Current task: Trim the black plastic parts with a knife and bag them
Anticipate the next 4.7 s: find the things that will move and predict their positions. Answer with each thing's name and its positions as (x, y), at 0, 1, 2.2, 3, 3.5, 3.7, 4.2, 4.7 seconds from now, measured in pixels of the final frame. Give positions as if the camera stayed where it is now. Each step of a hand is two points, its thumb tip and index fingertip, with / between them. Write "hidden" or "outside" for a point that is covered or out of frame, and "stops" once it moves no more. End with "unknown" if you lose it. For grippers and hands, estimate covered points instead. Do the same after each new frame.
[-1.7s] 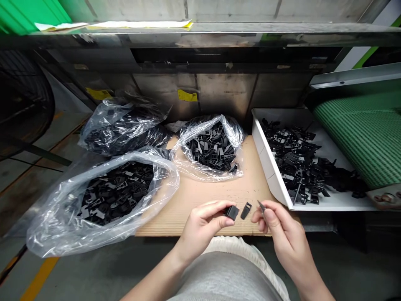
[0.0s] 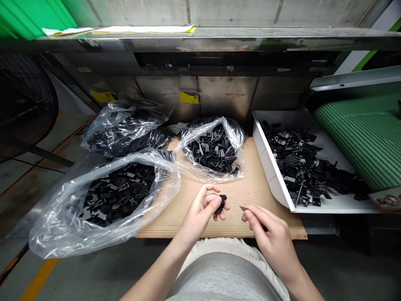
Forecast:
utility knife: (252, 215) (256, 224) hidden (261, 233) (261, 242) (277, 234) (291, 241) (272, 222)
black plastic hook clip: (220, 204) (235, 210) (239, 217) (228, 210) (132, 176) hidden hidden hidden
flat black plastic latch: (244, 217) (244, 217) (244, 217) (244, 217) (244, 217) (244, 217) (258, 213) (248, 223)
left hand: (222, 198)/(223, 194) (236, 215)/(243, 211) (238, 221)/(247, 215) (232, 215)/(239, 206) (145, 171)/(140, 166) (161, 179)/(159, 175) (259, 215)/(255, 211) (245, 230)/(246, 215)
right hand: (250, 214)/(242, 211) (244, 219)/(243, 234) (256, 232)/(253, 252) (261, 203)/(266, 220) (260, 224)/(252, 222) (265, 220)/(261, 219) (280, 224)/(274, 222) (254, 219)/(250, 222)

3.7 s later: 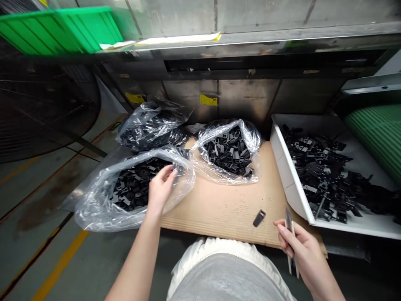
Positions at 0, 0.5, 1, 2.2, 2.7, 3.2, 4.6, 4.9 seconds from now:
utility knife: (291, 242) (307, 253) (287, 228) (286, 213) (268, 225) (269, 219) (262, 220) (268, 210)
flat black plastic latch: (259, 218) (268, 217) (256, 221) (254, 212) (250, 203) (251, 206) (251, 207) (254, 216)
left hand: (178, 173)/(177, 169) (271, 221)/(267, 216) (258, 231)/(259, 217) (248, 220)/(256, 214) (250, 208)/(251, 198) (248, 208)/(253, 212) (246, 209)/(252, 209) (249, 214)/(254, 217)
right hand: (279, 226)/(274, 224) (295, 232)/(288, 230) (267, 222)/(263, 225) (283, 218)/(276, 208) (258, 221)/(249, 214) (273, 229)/(261, 217) (266, 230)/(256, 218) (272, 219)/(263, 210)

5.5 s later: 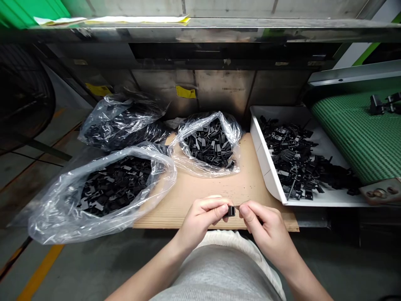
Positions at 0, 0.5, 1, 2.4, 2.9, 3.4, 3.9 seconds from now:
utility knife: (241, 208) (251, 211) (236, 209) (247, 207) (269, 216) (290, 159) (310, 105)
flat black plastic latch: (229, 212) (226, 204) (223, 207) (228, 207) (206, 138) hidden hidden
black plastic sprue with molded parts: (385, 105) (385, 105) (385, 105) (385, 105) (385, 105) (322, 106) (276, 107)
left hand: (230, 207)/(232, 221) (226, 200)/(228, 214) (224, 202)/(228, 212) (228, 201)/(238, 201) (209, 136)/(208, 136) (211, 176)/(213, 171) (188, 192)/(192, 191)
right hand: (242, 208)/(244, 226) (244, 214)/(239, 223) (242, 218)/(231, 201) (239, 195)/(237, 193) (257, 204)/(251, 207) unknown

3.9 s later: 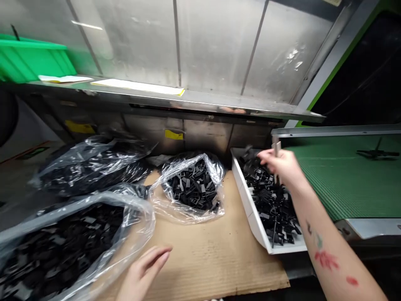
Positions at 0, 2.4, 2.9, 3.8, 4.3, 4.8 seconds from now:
utility knife: (276, 161) (270, 250) (224, 256) (227, 259) (230, 252) (242, 258)
black plastic hook clip: hidden hidden (208, 247) (213, 255) (209, 235) (207, 241)
right hand: (257, 159)/(256, 159) (279, 261)/(261, 250) (227, 266)/(218, 253) (225, 260)/(216, 270) (222, 257)/(216, 269) (229, 231)/(228, 242)

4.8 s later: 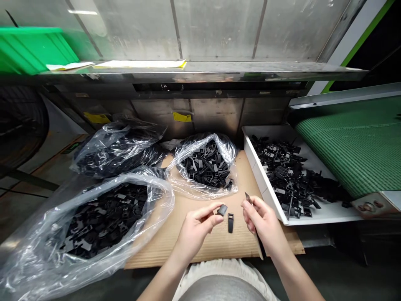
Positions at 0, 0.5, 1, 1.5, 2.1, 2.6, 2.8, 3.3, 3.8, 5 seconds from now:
utility knife: (256, 226) (245, 227) (241, 229) (241, 244) (248, 238) (245, 234) (253, 225) (258, 233) (265, 253) (262, 239)
black plastic hook clip: (221, 211) (224, 220) (224, 227) (228, 236) (228, 231) (230, 230) (234, 237) (234, 243) (228, 244) (180, 213)
left hand: (224, 216)/(226, 209) (228, 221)/(231, 216) (229, 231)/(234, 228) (231, 241)/(239, 238) (232, 235)/(237, 232) (234, 235)/(238, 238) (237, 240)/(242, 245) (228, 237)/(237, 230) (227, 232)/(237, 236) (170, 211)/(176, 207)
right hand: (242, 202)/(241, 213) (248, 233)/(237, 225) (247, 238)/(235, 228) (239, 248)/(237, 265) (252, 249)/(240, 230) (249, 240)/(239, 227) (253, 234)/(246, 220) (257, 239)/(248, 233) (253, 259)/(242, 252) (261, 247)/(250, 232)

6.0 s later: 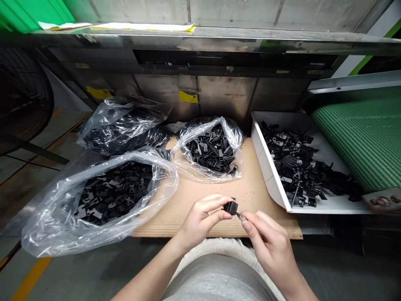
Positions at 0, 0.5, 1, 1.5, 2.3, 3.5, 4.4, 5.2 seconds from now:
utility knife: (242, 218) (249, 217) (228, 213) (221, 232) (228, 210) (300, 230) (216, 202) (237, 212)
black plastic hook clip: (231, 207) (227, 208) (214, 197) (190, 199) (210, 206) (261, 205) (199, 196) (215, 204)
left hand: (233, 214)/(237, 209) (229, 214)/(236, 208) (216, 203)/(220, 197) (192, 206)/(201, 199) (212, 210)/(222, 205) (260, 210)/(266, 198) (201, 202)/(209, 202) (212, 207)/(221, 200)
right hand: (247, 223)/(237, 220) (252, 215)/(243, 219) (223, 215)/(221, 226) (224, 197)/(220, 205) (230, 217)/(221, 207) (285, 205)/(272, 203) (217, 206)/(211, 202) (232, 216)/(224, 203)

